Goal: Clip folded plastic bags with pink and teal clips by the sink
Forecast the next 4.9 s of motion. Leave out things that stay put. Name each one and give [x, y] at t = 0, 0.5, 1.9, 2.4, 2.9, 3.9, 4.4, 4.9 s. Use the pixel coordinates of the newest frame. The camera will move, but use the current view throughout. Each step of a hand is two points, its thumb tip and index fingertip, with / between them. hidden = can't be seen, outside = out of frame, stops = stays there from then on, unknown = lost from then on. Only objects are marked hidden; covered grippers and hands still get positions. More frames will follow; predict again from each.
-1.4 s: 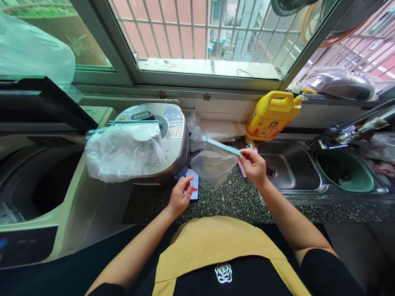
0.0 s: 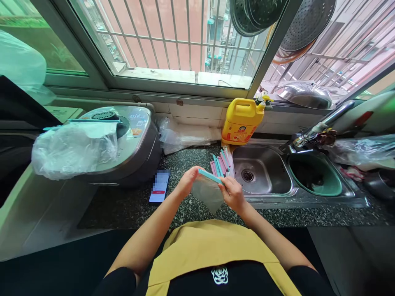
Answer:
teal sealing clip: [210, 176] [216, 170] [222, 156] [209, 123] [202, 121] [213, 170] [214, 180] [215, 184]
clear plastic bag: [208, 193] [214, 187] [206, 182] [196, 139] [192, 134] stops
left hand: [199, 167]/[203, 174] [207, 171]/[205, 175] [207, 177]/[204, 176] [183, 135]/[184, 137] [181, 129]/[182, 128] [201, 163]/[203, 169] [203, 177]/[204, 180] [208, 182]/[205, 183]
right hand: [220, 184]/[215, 179] [224, 182]/[218, 176] [219, 166]/[222, 171] [211, 133]/[214, 133] [203, 130]/[207, 131] [219, 184]/[215, 176] [217, 189]/[212, 179] [214, 192]/[212, 185]

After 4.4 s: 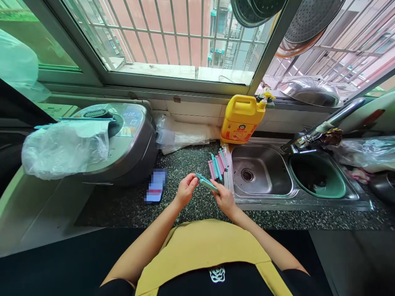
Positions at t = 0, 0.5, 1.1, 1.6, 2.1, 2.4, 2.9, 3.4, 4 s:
teal sealing clip: [207, 183] [209, 187] [207, 185] [204, 167] [202, 166] [203, 173] stops
teal sealing clip: [87, 119] [87, 119] [87, 119] [87, 119] [87, 119] [87, 119] [88, 120] [85, 120] [161, 155]
clear plastic bag: [75, 147] [75, 147] [75, 147] [75, 147] [75, 147] [75, 147] [88, 148] [87, 146] [156, 169]
left hand: [198, 178]/[200, 181] [203, 183]/[201, 184] [201, 180]/[199, 183] [206, 172]/[206, 175] [181, 176]/[178, 171] [162, 171]/[163, 163] [51, 115]/[58, 119] [49, 109]/[53, 115] [133, 147]/[134, 160]
right hand: [213, 190]/[209, 180] [210, 194]/[209, 186] [210, 193]/[209, 190] [207, 176]/[207, 176] [200, 172]/[206, 171] [178, 157]/[182, 157] [114, 119]/[116, 120] [108, 119]/[110, 119] [179, 162]/[183, 158]

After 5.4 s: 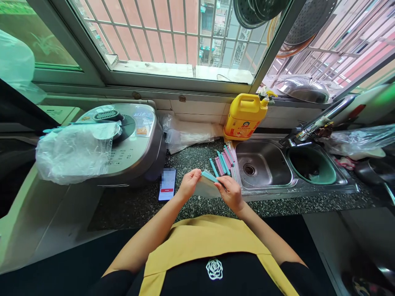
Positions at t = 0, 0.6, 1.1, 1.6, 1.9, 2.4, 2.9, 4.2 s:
teal sealing clip: [209, 177] [207, 177] [223, 172] [219, 165] [223, 148] [212, 115] hidden [209, 183]
clear plastic bag: [207, 188] [206, 189] [207, 189] [207, 182] [206, 167] [199, 128] [198, 132] [194, 132]
left hand: [201, 170]/[198, 180] [203, 171]/[203, 173] [201, 168]/[201, 168] [209, 162]/[207, 166] [206, 163]/[203, 163] [190, 119]/[191, 120] [187, 122]/[187, 122] [202, 180]/[203, 184]
right hand: [217, 183]/[214, 180] [214, 184]/[212, 178] [220, 178]/[219, 178] [213, 175]/[213, 176] [219, 155]/[221, 160] [215, 122]/[218, 122] unknown

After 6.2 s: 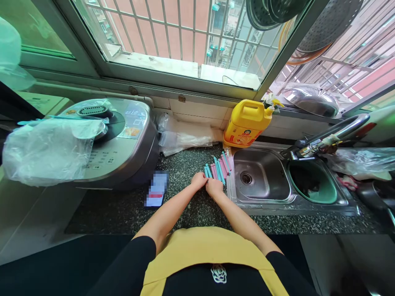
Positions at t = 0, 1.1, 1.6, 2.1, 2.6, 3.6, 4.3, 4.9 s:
teal sealing clip: [74, 118] [78, 117] [66, 106] [154, 159] [204, 187] [206, 187] [228, 181] [219, 151]
clear plastic bag: [56, 150] [77, 149] [69, 143] [145, 182] [192, 209] [202, 199] [205, 195] [208, 174]
left hand: [208, 179]/[206, 180] [52, 118]/[50, 122] [15, 94]/[11, 99] [128, 148]/[127, 156] [190, 175]/[182, 184] [194, 174]/[191, 183] [201, 181]/[193, 188] [199, 166]/[196, 166]
right hand: [208, 181]/[210, 182] [103, 117]/[108, 124] [106, 115]/[105, 112] [174, 167]/[176, 167] [217, 197]/[214, 194] [213, 197]/[210, 192] [224, 187]/[226, 186] [223, 158]/[223, 158]

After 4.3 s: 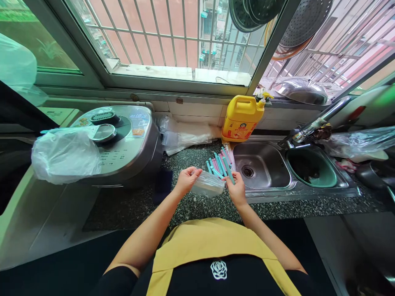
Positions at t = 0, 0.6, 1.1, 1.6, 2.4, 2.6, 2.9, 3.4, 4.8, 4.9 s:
teal sealing clip: [228, 169] [217, 144] [210, 116] [217, 112] [210, 125] [214, 143] [218, 162] [212, 179] [209, 190] [206, 188]
clear plastic bag: [208, 184] [210, 165] [198, 131] [199, 128] [192, 133] stops
left hand: [203, 170]/[196, 178] [201, 159]/[197, 160] [194, 130]/[191, 131] [194, 127]/[195, 128] [192, 145]/[189, 141] [187, 177]/[183, 170] [201, 177]/[199, 172] [203, 174]/[202, 178] [208, 185]/[203, 188] [206, 182]/[201, 187]
right hand: [225, 175]/[227, 175] [222, 150]/[222, 150] [215, 123]/[213, 121] [218, 119]/[215, 118] [215, 130]/[212, 127] [217, 145]/[213, 144] [218, 167]/[215, 168] [222, 190]/[219, 190] [213, 197]/[210, 194] [210, 196]/[209, 194]

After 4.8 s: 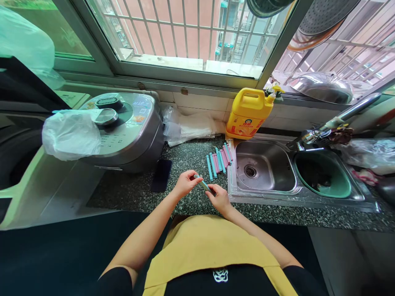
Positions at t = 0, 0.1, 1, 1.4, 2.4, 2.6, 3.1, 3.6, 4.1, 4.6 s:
teal sealing clip: [203, 183] [201, 181] [190, 163] [184, 154] hidden hidden hidden hidden hidden hidden
teal sealing clip: hidden hidden hidden hidden [74, 109] [68, 107] [49, 86] [17, 63] [170, 140] [203, 174]
translucent plastic bag: [72, 135] [72, 135] [72, 135] [72, 135] [83, 136] [79, 135] [67, 125] [22, 101] [170, 138] [202, 180]
left hand: [202, 178]/[197, 181] [201, 176]/[196, 180] [170, 173]/[164, 169] [168, 173]/[163, 170] [56, 111]/[52, 115] [48, 103]/[40, 107] outside outside [152, 118]/[149, 133] [191, 155]/[191, 169]

